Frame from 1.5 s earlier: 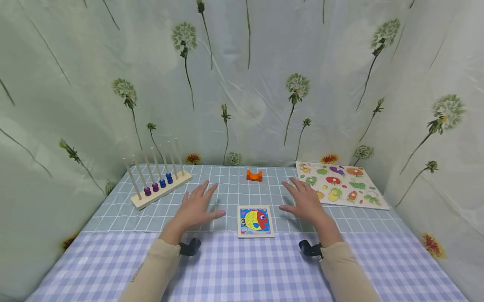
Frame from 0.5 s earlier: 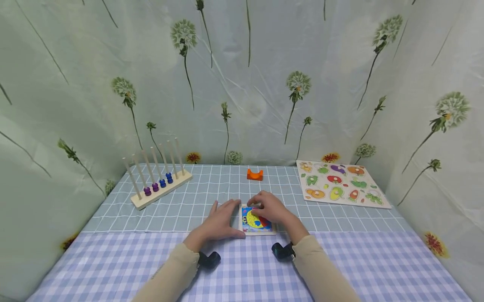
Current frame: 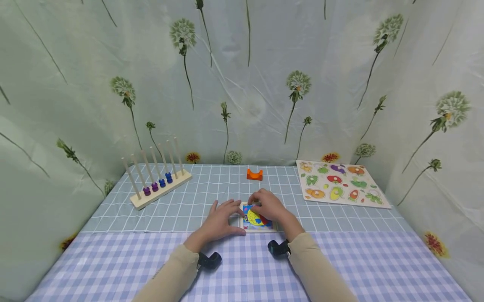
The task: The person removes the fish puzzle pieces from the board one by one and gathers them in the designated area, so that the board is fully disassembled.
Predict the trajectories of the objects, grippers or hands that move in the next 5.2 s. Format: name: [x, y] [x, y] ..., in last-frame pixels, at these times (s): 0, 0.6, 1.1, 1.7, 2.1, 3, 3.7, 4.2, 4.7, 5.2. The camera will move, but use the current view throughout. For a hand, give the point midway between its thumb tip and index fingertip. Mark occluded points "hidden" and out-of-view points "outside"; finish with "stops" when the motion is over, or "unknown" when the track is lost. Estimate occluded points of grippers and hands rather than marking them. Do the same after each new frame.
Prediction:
blue corner puzzle piece with yellow patch: [247, 208] [247, 208] [247, 209] [248, 208] [248, 207] [259, 197] [280, 199] stops
right hand: [248, 208] [247, 210] [246, 210] [246, 209] [247, 208] [258, 194] [280, 194] [280, 199] [272, 197] [251, 208]

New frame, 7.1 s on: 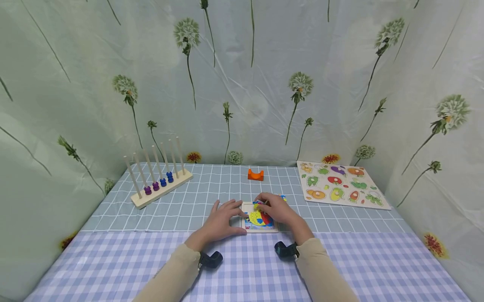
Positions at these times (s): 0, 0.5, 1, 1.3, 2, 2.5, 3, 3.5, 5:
blue, yellow and red edge puzzle piece: [259, 206] [269, 196] [292, 201] [295, 205] hidden hidden [299, 206] stops
right hand: [254, 206] [268, 193] [293, 198] [294, 204] [282, 200] [263, 209] [261, 213] [261, 213] [267, 203]

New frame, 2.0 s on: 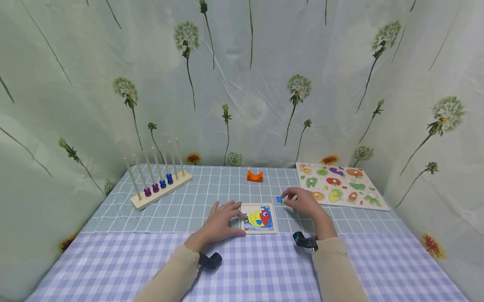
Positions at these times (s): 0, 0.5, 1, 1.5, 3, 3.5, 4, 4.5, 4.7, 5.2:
blue corner puzzle piece with red patch: [265, 210] [266, 210] [265, 211] [267, 209] [269, 207] [283, 207] [301, 207] [311, 209] [314, 210] [316, 211]
right hand: [281, 201] [262, 210] [260, 214] [260, 214] [266, 204] [279, 202] [295, 203] [309, 207] stops

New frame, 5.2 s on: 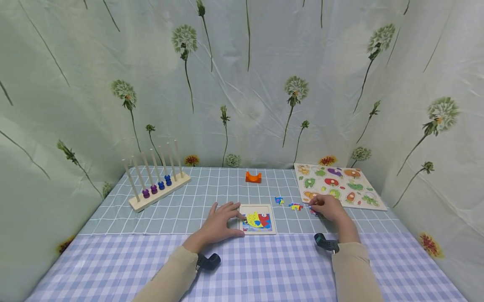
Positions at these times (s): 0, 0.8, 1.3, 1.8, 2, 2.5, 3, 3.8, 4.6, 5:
fish tail puzzle piece: [247, 220] [247, 220] [247, 220] [247, 218] [247, 218] [247, 217] [247, 217] [248, 214] [274, 208] [281, 214]
right hand: [310, 208] [299, 199] [266, 205] [245, 218] [244, 219] [245, 218] [245, 217] [247, 211] [274, 206] [280, 211]

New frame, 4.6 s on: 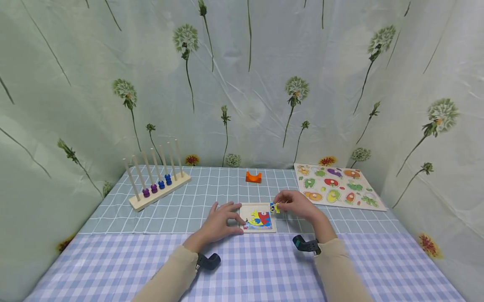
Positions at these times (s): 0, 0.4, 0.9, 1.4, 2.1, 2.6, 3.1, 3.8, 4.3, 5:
fish tail puzzle piece: [275, 208] [281, 214] [281, 215] [280, 214] hidden hidden hidden hidden hidden hidden
yellow fish body puzzle piece: [256, 217] [256, 217] [256, 217] [256, 217] [256, 217] [256, 216] [257, 215] [257, 214] [259, 214] [263, 210]
right hand: [274, 206] [280, 211] [281, 214] [280, 212] [260, 211] [252, 217] [252, 217] [253, 215] [256, 213] [261, 208]

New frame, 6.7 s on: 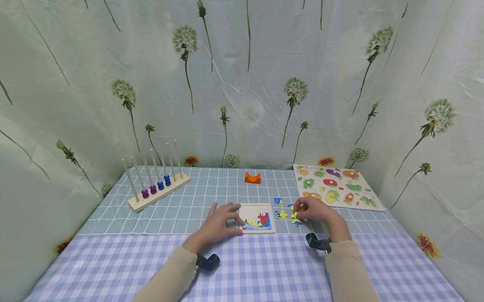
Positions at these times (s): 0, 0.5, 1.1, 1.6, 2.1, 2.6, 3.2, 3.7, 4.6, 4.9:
red fish head puzzle piece: [264, 217] [264, 217] [264, 217] [264, 217] [264, 218] [264, 217] [263, 217] [264, 217] [290, 211] [303, 214]
right hand: [294, 217] [294, 213] [283, 206] [266, 212] [260, 219] [260, 218] [260, 217] [260, 215] [287, 207] [300, 211]

